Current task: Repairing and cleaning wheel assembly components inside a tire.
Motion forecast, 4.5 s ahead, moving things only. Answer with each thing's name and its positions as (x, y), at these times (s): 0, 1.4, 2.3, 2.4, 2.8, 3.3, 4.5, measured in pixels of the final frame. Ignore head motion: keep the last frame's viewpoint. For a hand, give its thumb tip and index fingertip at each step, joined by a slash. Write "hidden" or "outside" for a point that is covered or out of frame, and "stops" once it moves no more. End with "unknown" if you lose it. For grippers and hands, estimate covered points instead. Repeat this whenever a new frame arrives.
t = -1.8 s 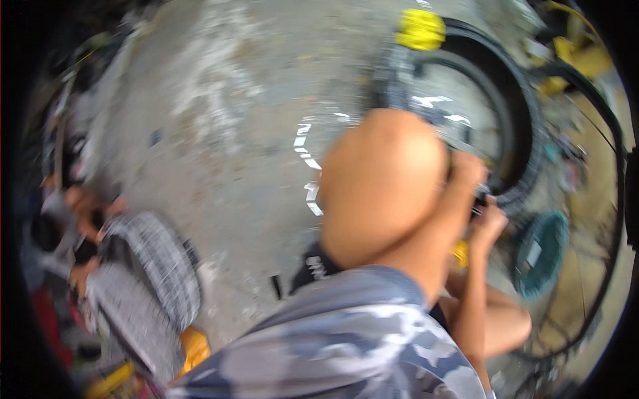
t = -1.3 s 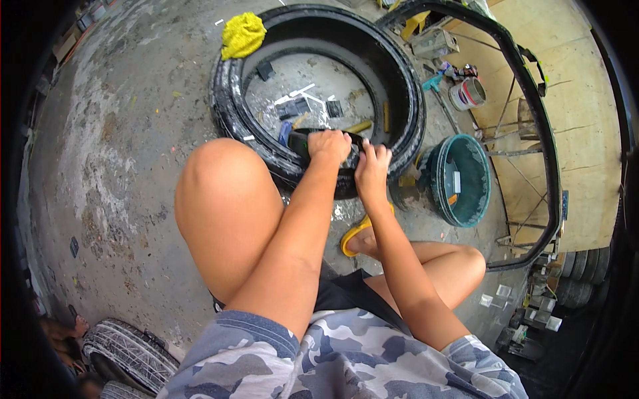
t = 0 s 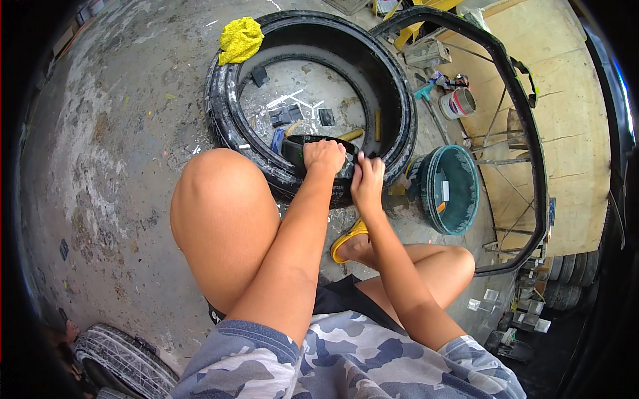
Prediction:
brown sanding block wrapped in dark sandpaper: (359, 165) (363, 175) (368, 171) (367, 174) (368, 185) (365, 169) (368, 173)
right hand: (360, 168)/(362, 156) (364, 176)/(369, 165) (369, 175)/(375, 165) (367, 176)/(373, 166) (371, 182)/(377, 172) (367, 175)/(372, 165) (368, 176)/(376, 170)

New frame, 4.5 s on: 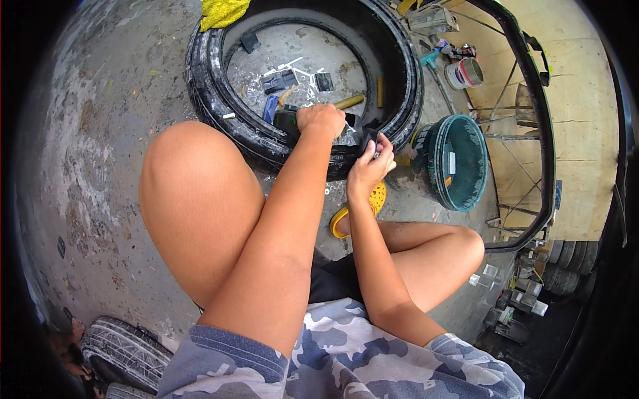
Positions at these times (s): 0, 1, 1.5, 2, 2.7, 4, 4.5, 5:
black plastic trim ring with green paint marks: (313, 124) (313, 127) (316, 128) (316, 126) (318, 125) (345, 130) stops
brown sanding block wrapped in dark sandpaper: (370, 143) (365, 150) (393, 136) (370, 138) (367, 166) (368, 177) (375, 174) (377, 177)
left hand: (339, 110)/(327, 117) (336, 111)/(324, 117) (336, 112)/(323, 118) (335, 110)/(323, 117) (336, 110)/(320, 114) (379, 149)/(357, 139) (376, 149)/(354, 145) (380, 151)/(358, 146)
right hand: (370, 146)/(379, 139) (362, 146)/(372, 137) (387, 133)/(394, 131) (367, 140)/(376, 133) (363, 173)/(363, 148) (384, 167)/(388, 169) (382, 164)/(390, 163) (382, 166)/(389, 163)

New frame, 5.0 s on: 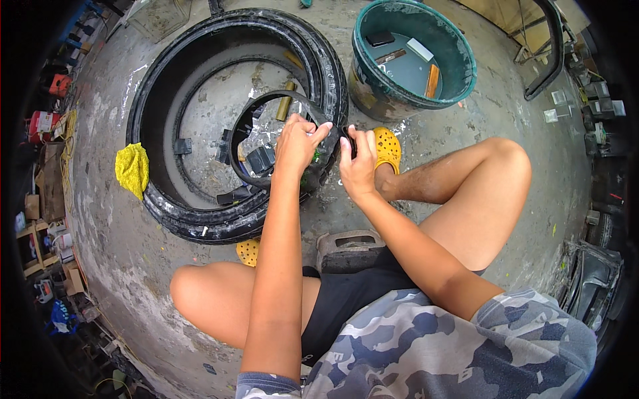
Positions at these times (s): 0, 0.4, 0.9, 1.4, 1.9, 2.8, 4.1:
brown sanding block wrapped in dark sandpaper: (350, 148) (349, 133) (349, 132) (348, 123) (402, 67) (329, 112) (345, 138)
right hand: (345, 135)/(350, 125) (345, 129)/(350, 118) (345, 130)/(350, 122) (347, 119)/(352, 111) (388, 52)/(390, 50) (338, 101)/(331, 96) (354, 121)/(358, 123)

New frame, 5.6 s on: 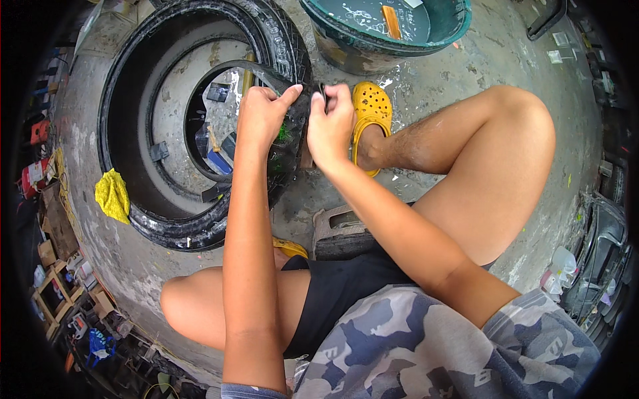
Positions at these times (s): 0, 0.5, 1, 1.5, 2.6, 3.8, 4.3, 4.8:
black plastic trim ring with green paint marks: (245, 123) (250, 120) (250, 120) (248, 120) (249, 119) (249, 116) (257, 100) (251, 93)
brown sanding block wrapped in dark sandpaper: (313, 122) (314, 167) (306, 121) (308, 126) (338, 99) (325, 106) (334, 112) (334, 71)
left hand: (299, 88)/(271, 116) (291, 85)/(267, 115) (291, 86)/(267, 115) (296, 87)/(269, 117) (300, 86)/(274, 114) (302, 86)/(275, 112) (323, 79)/(307, 80) (321, 66)/(294, 66)
right hand: (317, 92)/(326, 91) (312, 131)/(311, 98) (312, 95)/(319, 96) (316, 100)/(322, 98) (333, 88)/(340, 86) (324, 90)/(331, 81) (331, 113)/(331, 84) (328, 86)/(333, 63)

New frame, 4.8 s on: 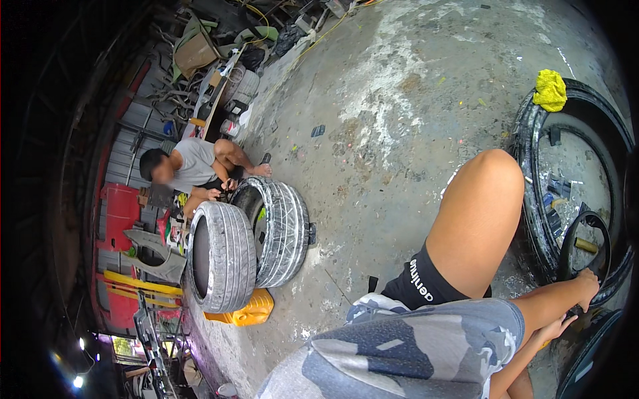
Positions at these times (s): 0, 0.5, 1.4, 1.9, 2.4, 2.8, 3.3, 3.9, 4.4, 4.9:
black plastic trim ring with green paint marks: (584, 254) (587, 253) (587, 254) (588, 253) (582, 237) (581, 246) (579, 251) (578, 252) (580, 255) (581, 259)
brown sanding block wrapped in dark sandpaper: (569, 315) (570, 317) (572, 318) (571, 312) (570, 305) (543, 321) (568, 317) (567, 307) (572, 309) (558, 309)
left hand: (580, 314)/(586, 292) (578, 315)/(584, 292) (575, 315)/(582, 290) (575, 314)/(582, 288) (583, 312)/(590, 288) (584, 305)/(586, 282) (584, 297)/(581, 280) (584, 292)/(580, 277) stops
right hand: (564, 310)/(572, 314) (563, 310)/(571, 311) (563, 303)/(571, 301) (560, 303)/(568, 299) (563, 310)/(574, 309) (557, 313)/(573, 310) (572, 314)/(576, 315) (568, 310)/(572, 310) (574, 308)/(579, 310) (557, 309)/(571, 303)

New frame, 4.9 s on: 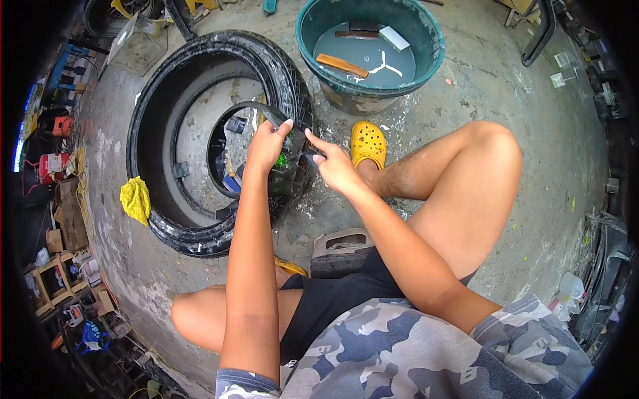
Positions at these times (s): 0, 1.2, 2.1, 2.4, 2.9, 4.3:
black plastic trim ring with green paint marks: (257, 150) (157, 158) (163, 146) (193, 146) (189, 148) (183, 173)
brown sanding block wrapped in dark sandpaper: (316, 155) (359, 22) (350, 58) (197, 78) (190, 91) (176, 120)
left hand: (287, 122)/(282, 128) (184, 164)/(158, 141) (194, 142)/(164, 146) (204, 138)/(186, 148) (204, 131)/(178, 130) (164, 131)/(174, 126)
right hand: (315, 158)/(307, 136) (333, 5)/(345, 0) (339, 48)/(337, 40) (200, 86)/(185, 71) (181, 95)/(168, 80) (154, 114)/(153, 107)

